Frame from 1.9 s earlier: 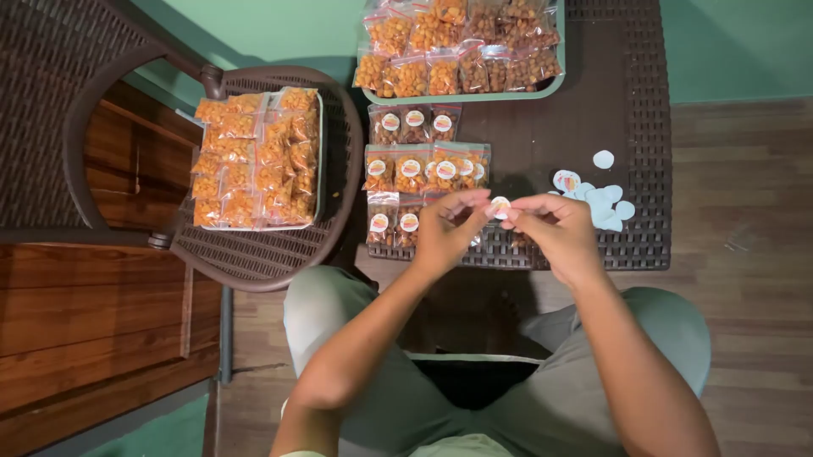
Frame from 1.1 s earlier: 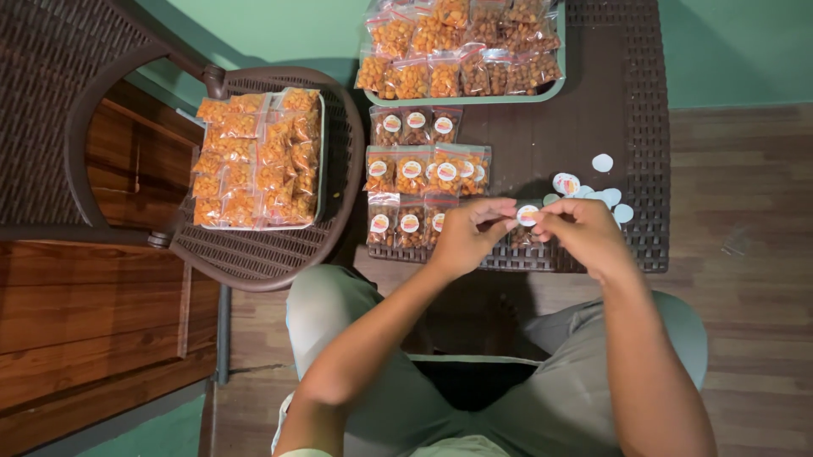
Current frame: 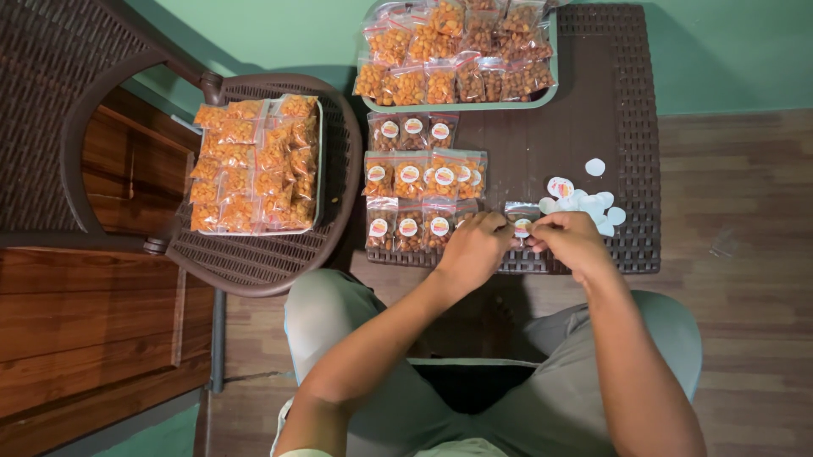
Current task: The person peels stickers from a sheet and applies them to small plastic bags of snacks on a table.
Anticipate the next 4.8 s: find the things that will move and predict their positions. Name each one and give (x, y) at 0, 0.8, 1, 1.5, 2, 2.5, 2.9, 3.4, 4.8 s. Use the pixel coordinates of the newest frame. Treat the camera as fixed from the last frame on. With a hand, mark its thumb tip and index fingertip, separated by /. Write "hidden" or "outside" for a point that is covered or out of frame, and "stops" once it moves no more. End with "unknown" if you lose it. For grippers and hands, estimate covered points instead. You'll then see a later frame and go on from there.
round white logo sticker: (522, 228) (522, 229) (523, 229) (519, 229) (518, 228) (517, 228) (516, 222) (497, 211) (443, 130)
small bag of brown snacks: (522, 226) (521, 225) (522, 225) (518, 225) (518, 226) (517, 225) (515, 217) (498, 208) (442, 134)
left hand: (511, 241)/(509, 236) (516, 242)/(512, 232) (515, 241)/(511, 237) (510, 243)/(510, 234) (505, 242)/(505, 243) (511, 241)/(504, 234) (509, 225)/(504, 208) (504, 213)/(493, 198) (407, 142)/(399, 127)
right hand: (534, 231)/(528, 230) (533, 231)/(530, 231) (532, 232)/(530, 232) (528, 232)/(546, 231) (528, 228)/(546, 223) (525, 228)/(534, 222) (525, 220)/(534, 210) (508, 207)/(517, 195) (453, 129)/(468, 123)

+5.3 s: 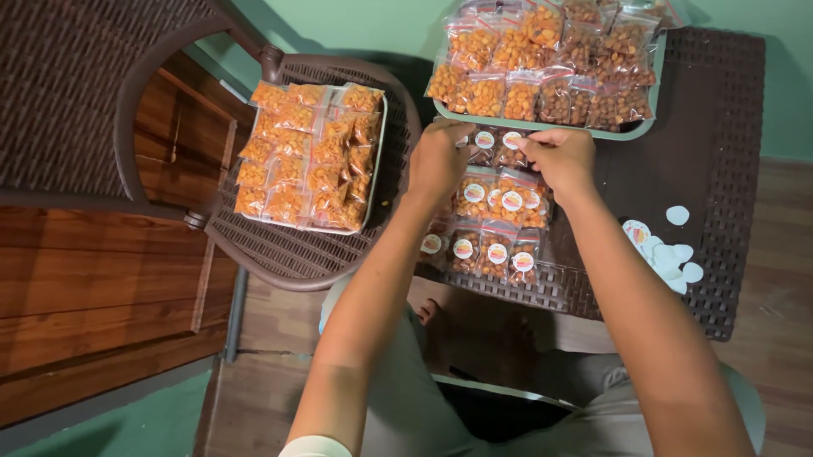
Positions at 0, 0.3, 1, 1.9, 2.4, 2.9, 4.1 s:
small bag of brown snacks: (600, 108) (600, 108) (600, 108) (582, 107) (578, 97) (572, 220) (581, 292)
left hand: (472, 153)/(475, 132) (467, 146)/(468, 127) (431, 226)/(427, 215) (493, 147)/(487, 136) (486, 142)/(483, 129) (564, 230)/(558, 214) (576, 302)/(567, 288)
right hand: (516, 137)/(527, 136) (576, 144)/(574, 162) (617, 249)/(614, 245) (572, 122)/(574, 118) (571, 106)/(567, 106) (588, 238)/(582, 243) (589, 273)/(595, 264)

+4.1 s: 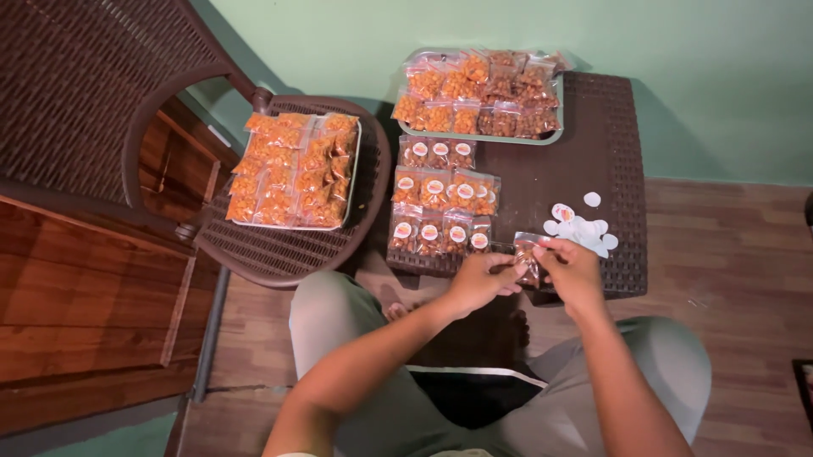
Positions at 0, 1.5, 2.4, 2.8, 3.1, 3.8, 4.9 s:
small bag of brown snacks: (528, 258) (520, 230) stops
round white logo sticker: hidden hidden hidden (562, 213) (561, 206) (573, 198) (502, 244)
round white logo sticker: (563, 212) (563, 212) (563, 212) (559, 210) (560, 200) (567, 184) (567, 184)
left hand: (525, 265)/(518, 262) (495, 236)/(492, 225) (481, 216)/(474, 202) (478, 218)/(473, 205) (478, 217)/(473, 204) (468, 211)/(464, 201) (501, 244)/(499, 236)
right hand: (534, 248)/(539, 243) (540, 223)/(547, 208) (546, 218)/(564, 196) (552, 219)/(561, 204) (552, 212)/(559, 196) (563, 204)/(573, 188) (508, 254)/(508, 245)

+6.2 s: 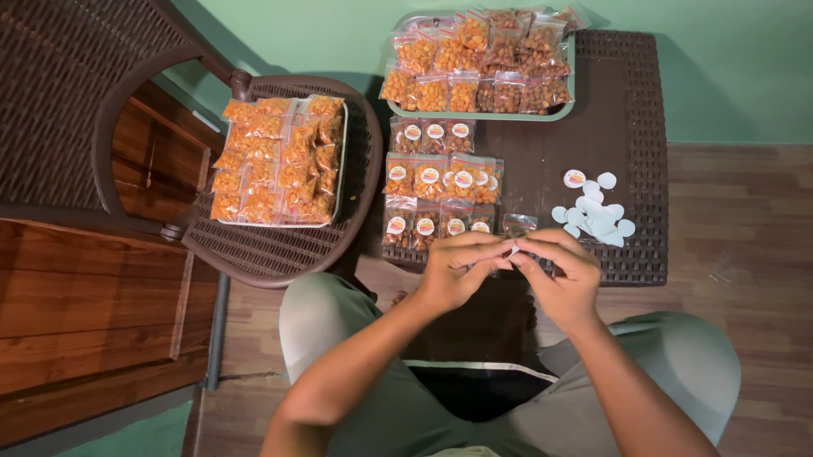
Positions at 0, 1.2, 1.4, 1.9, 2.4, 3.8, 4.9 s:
round white logo sticker: (512, 251) (520, 263) (521, 264) (521, 265) (520, 264) (522, 268) (522, 277)
left hand: (515, 262)/(515, 244) (513, 266)/(520, 263) (513, 267)/(520, 266) (511, 269)/(519, 266) (512, 269)/(517, 263) (511, 267)/(518, 274) (515, 279)/(518, 277)
right hand: (513, 254)/(518, 242) (520, 259)/(522, 269) (520, 260)/(521, 269) (520, 260)/(522, 271) (520, 258)/(521, 271) (527, 264)/(520, 273) (528, 271)/(521, 282)

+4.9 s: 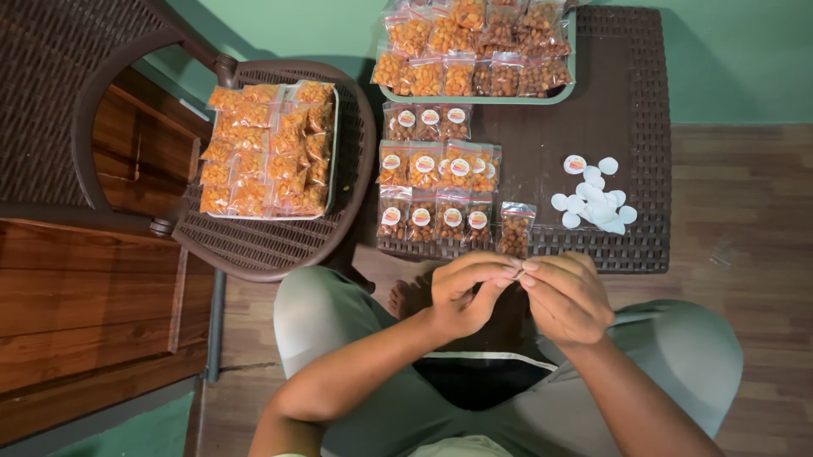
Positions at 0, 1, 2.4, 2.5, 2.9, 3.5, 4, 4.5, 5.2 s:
left hand: (512, 274)/(516, 271) (511, 283)/(515, 286) (505, 286)/(514, 289) stops

